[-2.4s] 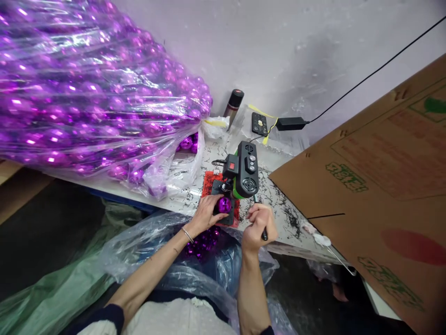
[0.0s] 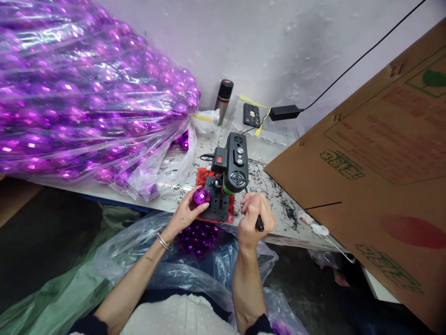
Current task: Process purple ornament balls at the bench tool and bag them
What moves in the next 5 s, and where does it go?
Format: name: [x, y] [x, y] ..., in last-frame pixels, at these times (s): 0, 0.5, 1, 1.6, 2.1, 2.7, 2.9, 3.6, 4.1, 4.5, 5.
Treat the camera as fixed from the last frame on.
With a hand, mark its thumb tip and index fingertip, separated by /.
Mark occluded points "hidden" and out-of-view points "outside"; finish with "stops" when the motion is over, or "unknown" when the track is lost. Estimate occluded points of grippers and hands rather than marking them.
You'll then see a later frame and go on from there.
purple ornament ball: [201, 197] [210, 200] [215, 200] [219, 199] [219, 200] [219, 201] [219, 201] [216, 206] hidden hidden hidden
purple ornament ball: hidden hidden hidden hidden hidden hidden hidden hidden [183, 140] [181, 137] [202, 196]
drill press lever with black grip: [259, 221] [256, 224] [256, 225] [254, 225] [244, 229] [242, 230] [241, 230] [259, 223] [247, 227] [247, 227] [252, 226]
left hand: [209, 204]/[202, 188] [213, 207]/[213, 191] [218, 208]/[217, 193] [225, 208]/[219, 190] [224, 207]/[219, 192] [225, 208]/[220, 192] [225, 208]/[220, 191] [221, 217]/[218, 200] [185, 142]/[184, 137] [189, 142]/[180, 138] [204, 194]/[202, 188]
right hand: [255, 197]/[241, 215] [252, 201]/[239, 214] [250, 202]/[239, 215] [249, 204]/[237, 215] [244, 213]/[230, 221] [242, 219]/[230, 223] [241, 218]/[230, 223] [253, 205]/[239, 217] [247, 210]/[234, 221] [246, 209]/[233, 220] [251, 205]/[237, 218]

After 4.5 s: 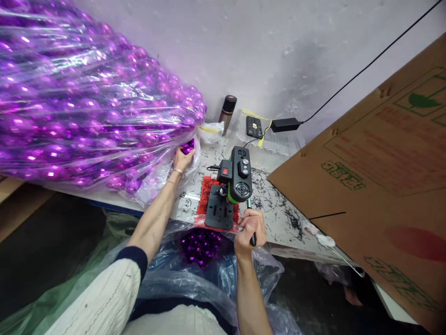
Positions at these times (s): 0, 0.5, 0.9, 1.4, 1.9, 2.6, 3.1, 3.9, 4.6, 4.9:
purple ornament ball: [187, 147] [208, 204] [219, 204] [219, 202] [216, 201] [225, 206] [224, 205] [223, 205] [224, 222] [224, 222]
left hand: [194, 151]/[186, 147] [209, 202]/[206, 196] [222, 212]/[216, 197] [222, 209]/[216, 195] [215, 206]/[213, 193] [225, 215]/[220, 198] [226, 215]/[221, 199] [227, 216]/[222, 200] [198, 175]/[200, 167] [191, 152]/[191, 146]
right hand: [252, 218]/[239, 228] [256, 214]/[242, 227] [255, 214]/[242, 227] [254, 215]/[241, 227] [253, 216]/[240, 227] [252, 216]/[240, 226] [247, 225]/[234, 230] [245, 227]/[233, 231] [250, 219]/[239, 229] [249, 220]/[237, 229]

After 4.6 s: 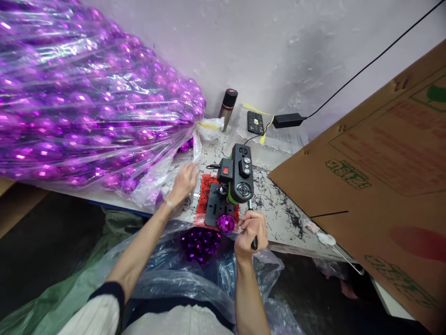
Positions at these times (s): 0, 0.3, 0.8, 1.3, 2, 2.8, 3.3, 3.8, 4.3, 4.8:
purple ornament ball: hidden [188, 143] [185, 166] [203, 207] [207, 208] [221, 203] [223, 207] stops
drill press lever with black grip: [254, 239] [251, 240] [254, 239] [254, 238] [253, 239] [265, 236] [252, 240] [248, 240] stops
left hand: [197, 174]/[199, 165] [191, 150]/[190, 143] [183, 163]/[184, 159] [199, 207]/[206, 201] [206, 207]/[208, 201] [225, 211]/[218, 198] stops
right hand: [252, 221]/[240, 231] [251, 222]/[238, 231] [252, 221]/[239, 230] [252, 220]/[240, 230] [252, 221]/[238, 230] [262, 213]/[246, 225] [251, 222]/[237, 229] [249, 227]/[235, 229] [247, 226]/[235, 230] [251, 222]/[238, 230]

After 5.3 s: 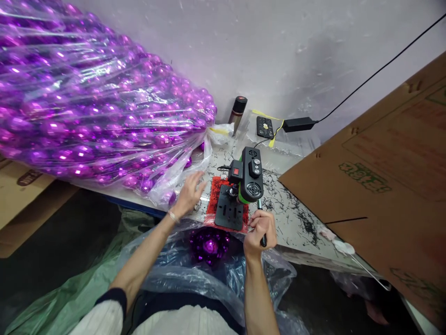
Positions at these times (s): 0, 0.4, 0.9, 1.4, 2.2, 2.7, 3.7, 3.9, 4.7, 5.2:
purple ornament ball: hidden [187, 155] [194, 172] [214, 197] [229, 206] [232, 208] [233, 208] [228, 216] hidden hidden
drill press lever with black grip: [263, 236] [262, 237] [262, 237] [270, 234] [274, 233] [259, 239] [259, 238] [274, 235] [262, 238] [261, 238]
left hand: [204, 184]/[204, 173] [191, 165]/[188, 153] [201, 175]/[194, 163] [213, 192]/[213, 193] [234, 215]/[228, 199] [237, 217]/[229, 201] [237, 217]/[231, 200] [232, 230]/[228, 209] [189, 172]/[181, 159] [193, 166]/[189, 155]
right hand: [262, 219]/[249, 229] [261, 220]/[248, 228] [261, 220]/[248, 228] [269, 213]/[254, 226] [269, 210]/[256, 224] [259, 224]/[245, 229] [262, 224]/[248, 231] [269, 215]/[255, 227] [261, 221]/[248, 228] [260, 222]/[248, 229]

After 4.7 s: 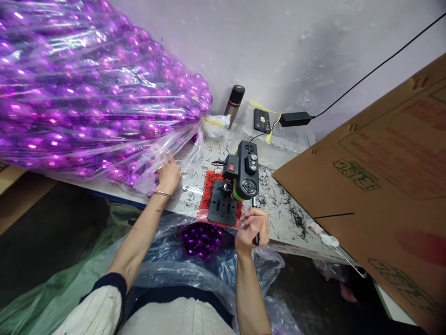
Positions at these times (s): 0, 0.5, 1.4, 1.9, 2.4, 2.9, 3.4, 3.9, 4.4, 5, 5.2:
purple ornament ball: hidden [185, 156] [198, 183] [220, 198] [227, 201] [227, 201] [228, 202] [228, 202] [227, 205] [223, 226] hidden
drill press lever with black grip: [256, 235] [255, 235] [262, 234] [265, 235] [264, 236] [264, 236] [261, 236] [251, 237] [244, 235] [258, 235] [257, 235]
left hand: [181, 166]/[173, 152] [186, 160]/[182, 148] [198, 180]/[198, 175] [222, 203]/[216, 191] [229, 211]/[224, 193] [229, 212]/[225, 195] [231, 211]/[225, 194] [230, 212]/[225, 195] [231, 211]/[226, 195] [202, 171]/[205, 163] [198, 151]/[198, 139]
right hand: [256, 219]/[241, 225] [254, 219]/[242, 226] [261, 215]/[247, 225] [263, 213]/[248, 224] [262, 214]/[246, 225] [262, 214]/[246, 225] [258, 216]/[244, 224] [252, 224]/[238, 226] [248, 224]/[237, 227] [258, 217]/[244, 227] [257, 217]/[243, 228]

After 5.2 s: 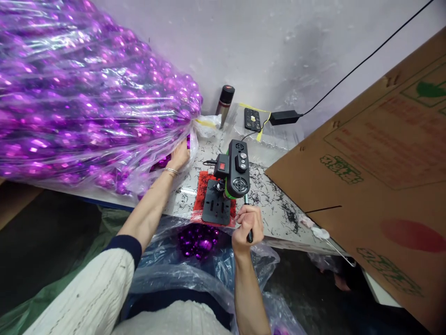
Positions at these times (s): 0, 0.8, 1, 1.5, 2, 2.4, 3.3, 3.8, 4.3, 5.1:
purple ornament ball: [186, 143] [207, 195] [209, 196] [219, 202] [221, 202] [222, 203] [221, 205] hidden hidden hidden
purple ornament ball: hidden hidden hidden hidden hidden hidden hidden [167, 153] [170, 156] [201, 195]
drill press lever with black grip: [249, 233] [259, 229] [257, 230] [256, 231] [248, 233] [245, 234] [256, 230] [250, 231] [250, 231] [255, 229]
left hand: [191, 152]/[191, 140] [207, 194]/[206, 184] [213, 201]/[209, 187] [221, 209]/[218, 193] [225, 210]/[219, 193] [225, 211]/[220, 194] [225, 214]/[220, 197] [167, 161]/[174, 155] [179, 165]/[172, 148] [195, 189]/[203, 188]
right hand: [249, 215]/[236, 226] [256, 207]/[242, 220] [255, 209]/[241, 222] [254, 210]/[240, 222] [248, 216]/[234, 224] [245, 220]/[232, 225] [256, 210]/[240, 221] [250, 214]/[236, 224] [250, 213]/[235, 224] [254, 209]/[240, 222]

